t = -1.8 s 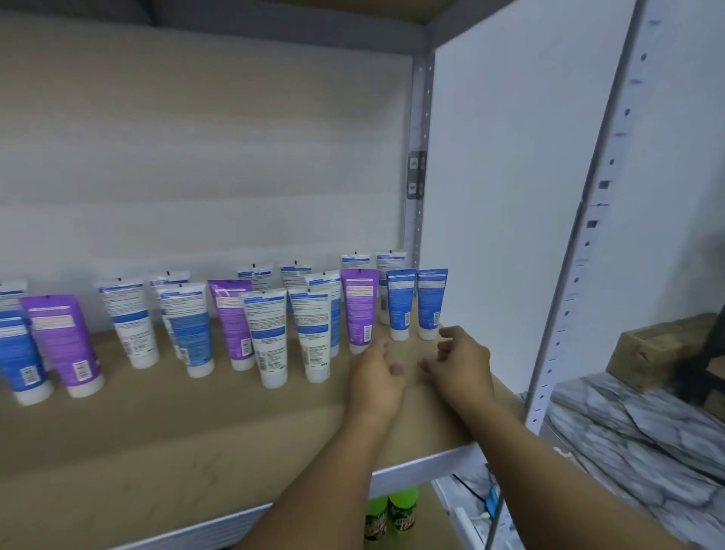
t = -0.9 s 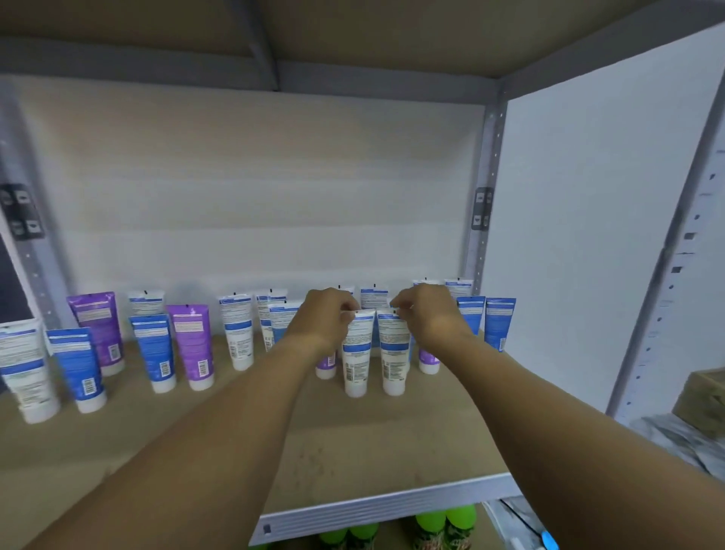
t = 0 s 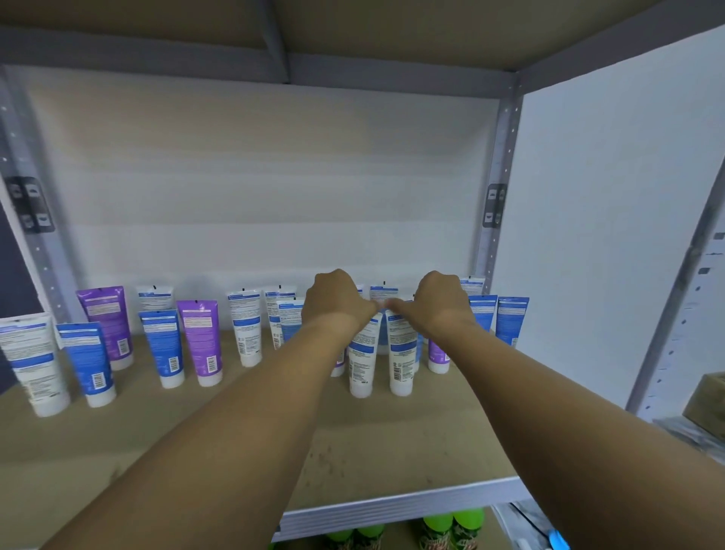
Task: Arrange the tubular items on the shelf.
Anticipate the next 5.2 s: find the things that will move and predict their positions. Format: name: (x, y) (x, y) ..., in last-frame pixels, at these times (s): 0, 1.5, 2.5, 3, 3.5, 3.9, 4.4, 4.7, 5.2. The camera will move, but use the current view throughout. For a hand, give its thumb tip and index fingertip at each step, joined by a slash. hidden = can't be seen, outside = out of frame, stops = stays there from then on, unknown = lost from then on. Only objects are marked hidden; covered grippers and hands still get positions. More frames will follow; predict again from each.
purple Safi tube: (438, 355) (438, 355) (441, 332) stops
left hand: (390, 298)/(353, 306) (366, 318)/(370, 311) (406, 295)/(414, 296) (426, 291)/(400, 282) (412, 300)/(405, 294) (408, 295)/(412, 294) (409, 295)/(413, 294) (434, 270)/(435, 266) (481, 297)/(487, 287)
right hand: (384, 299)/(419, 306) (413, 325)/(401, 308) (452, 294)/(439, 300) (427, 289)/(456, 278) (446, 300)/(436, 292) (442, 299)/(430, 293) (440, 294)/(432, 292) (476, 279)/(455, 272) (523, 297)/(505, 298)

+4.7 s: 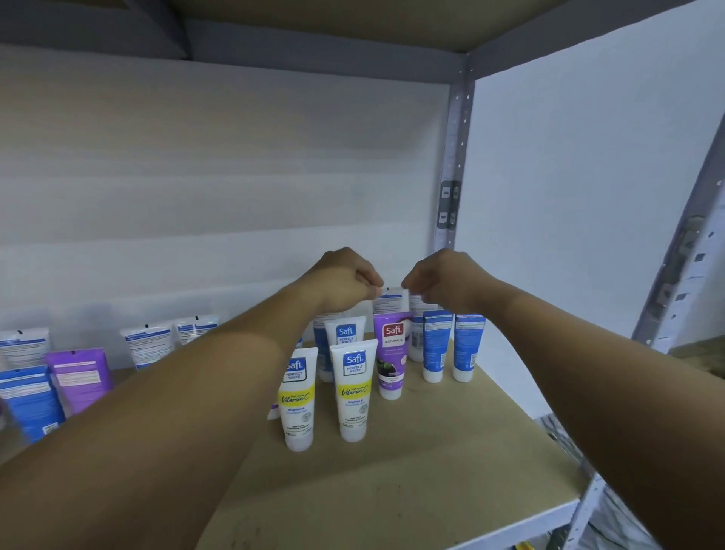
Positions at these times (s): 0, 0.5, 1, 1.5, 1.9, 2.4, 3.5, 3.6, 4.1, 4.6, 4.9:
small blue Safi tube: (467, 346) (483, 339) (485, 337) (490, 338) (485, 341) (479, 342) (459, 342) stops
white Safi tube: (417, 323) (417, 323) (417, 323) hidden hidden hidden (423, 298) stops
left hand: (380, 289)/(382, 283) (436, 313)/(442, 299) (434, 310)/(442, 299) (441, 304)/(431, 296) (437, 309)/(435, 303) (435, 311)/(441, 308) (382, 283)/(390, 287) (382, 282)/(390, 288) (401, 283)/(378, 283) (388, 294)/(387, 289) (388, 297)/(389, 287)
right hand: (429, 295)/(406, 287) (480, 309)/(462, 309) (478, 309)/(464, 301) (460, 311)/(483, 308) (467, 308)/(472, 309) (477, 311)/(468, 311) (429, 285)/(412, 283) (428, 285)/(413, 280) (407, 285)/(429, 283) (423, 294)/(408, 283) (423, 291)/(412, 284)

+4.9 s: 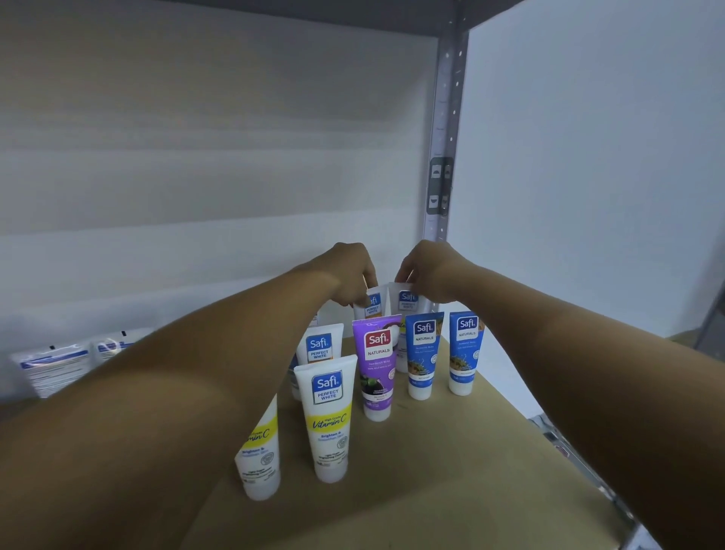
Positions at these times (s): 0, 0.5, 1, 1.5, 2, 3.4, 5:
white, yellow and blue tube: (295, 323) (295, 323) (295, 323) (287, 336) (282, 335) (276, 343) (276, 343)
purple Safi tube: (204, 382) (204, 382) (204, 382) (204, 382) (204, 382) (204, 382) (217, 396)
left hand: (372, 297)/(373, 285) (369, 295)/(370, 282) (273, 291)/(277, 280) (237, 315)/(251, 313) (260, 304)/(227, 304) (191, 295)/(210, 289) (130, 360)/(151, 348)
right hand: (414, 288)/(401, 280) (420, 283)/(402, 272) (313, 285)/(305, 274) (296, 305)/(283, 309) (268, 306)/(294, 296) (246, 285)/(239, 281) (223, 340)/(223, 323)

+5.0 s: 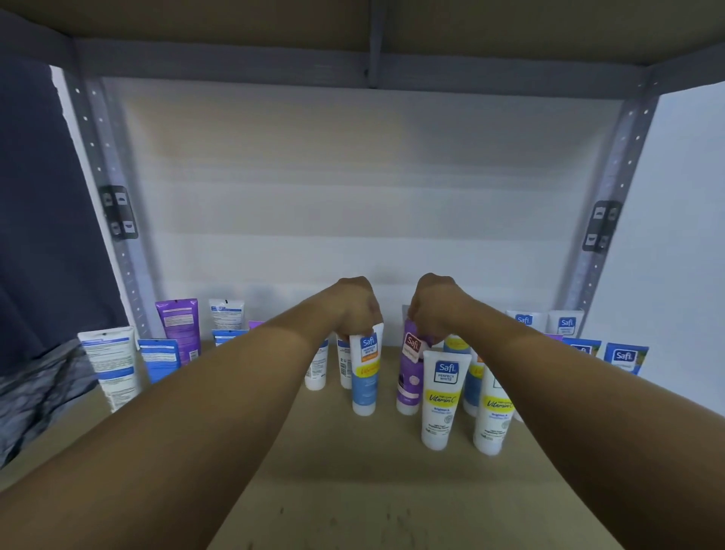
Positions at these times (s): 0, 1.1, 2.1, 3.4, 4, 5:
white, yellow and blue tube: (365, 369) (356, 384) stops
white Safi tube with yellow band: (317, 366) (317, 366) (309, 343) (296, 350) stops
white Safi tube with yellow band: (344, 361) (344, 361) (341, 342) (335, 362) stops
small blue Safi tube: (228, 337) (228, 337) (228, 337) (228, 337) (215, 368) (227, 373)
purple Safi tube: (267, 352) (267, 352) (267, 352) (267, 352) (258, 364) (268, 374)
left hand: (367, 328)/(371, 323) (315, 292)/(327, 285) (316, 289)/(293, 291) (294, 293)/(304, 288) (224, 326)/(239, 327) (236, 332)/(240, 330)
right hand: (425, 327)/(419, 315) (359, 300)/(353, 289) (338, 289)/(358, 290) (345, 296)/(344, 289) (264, 322)/(264, 316) (267, 327)/(285, 316)

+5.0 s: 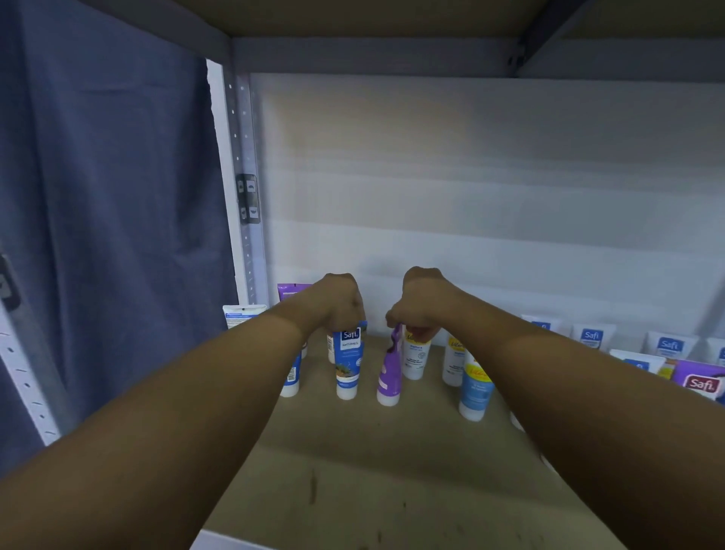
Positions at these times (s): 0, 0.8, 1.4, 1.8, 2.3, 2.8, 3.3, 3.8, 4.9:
small blue Safi tube: (348, 359) (355, 359) (362, 365) stops
purple Safi tube: (293, 291) (293, 291) (293, 291) (290, 302) (292, 303) (295, 304) (294, 304) (296, 303) (281, 300)
white Safi tube with yellow band: (331, 348) (331, 348) (331, 348) (324, 317) (325, 317) (324, 318) (333, 319) (332, 319) (323, 350)
white and yellow Vitamin C tube: (242, 314) (242, 314) (242, 314) (242, 314) (242, 314) (242, 314) (242, 314) (242, 314) (223, 349)
small blue Safi tube: (292, 374) (292, 374) (292, 374) (292, 374) (292, 374) (292, 374) (292, 374) (292, 374) (299, 357)
left hand: (353, 320)/(354, 318) (357, 322)/(368, 322) (310, 275)/(327, 265) (301, 283)/(307, 270) (303, 285)/(308, 283) (314, 279)/(291, 279) (301, 280)/(304, 280) (298, 282)/(307, 273) (234, 304)/(252, 309)
right hand: (389, 320)/(409, 310) (400, 322)/(397, 315) (361, 286)/(358, 278) (339, 287)/(336, 277) (341, 287)/(333, 287) (321, 282)/(344, 279) (344, 291)/(345, 282) (339, 284)/(332, 276) (293, 316)/(284, 312)

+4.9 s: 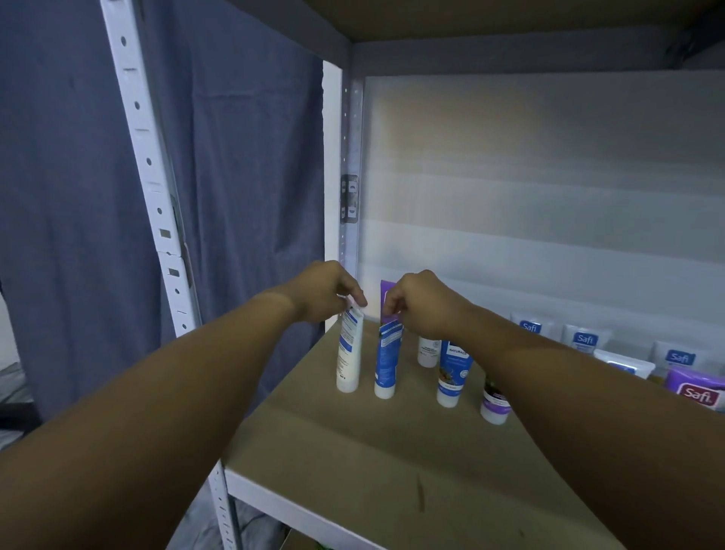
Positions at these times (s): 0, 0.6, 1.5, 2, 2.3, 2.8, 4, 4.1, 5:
white and yellow Vitamin C tube: (350, 345) (348, 346) (347, 342) (348, 340) (350, 341) (336, 357) (309, 379) (310, 379) (322, 364)
small blue Safi tube: (387, 357) (392, 360) (393, 356) (394, 355) (394, 355) (386, 376) (361, 400) (361, 399) (363, 382)
left hand: (341, 301)/(358, 307) (356, 311)/(352, 307) (348, 314)/(359, 303) (350, 318)/(354, 301) (349, 317)/(351, 309) (335, 329)/(335, 319) (303, 348)/(308, 337) (302, 347)/(307, 336) (314, 334)/(318, 325)
right hand: (398, 317)/(388, 312) (392, 326)/(401, 304) (395, 333)/(392, 313) (398, 328)/(397, 313) (393, 331)/(396, 320) (385, 352)/(389, 345) (360, 375)/(365, 366) (360, 376)/(365, 368) (361, 361)/(367, 347)

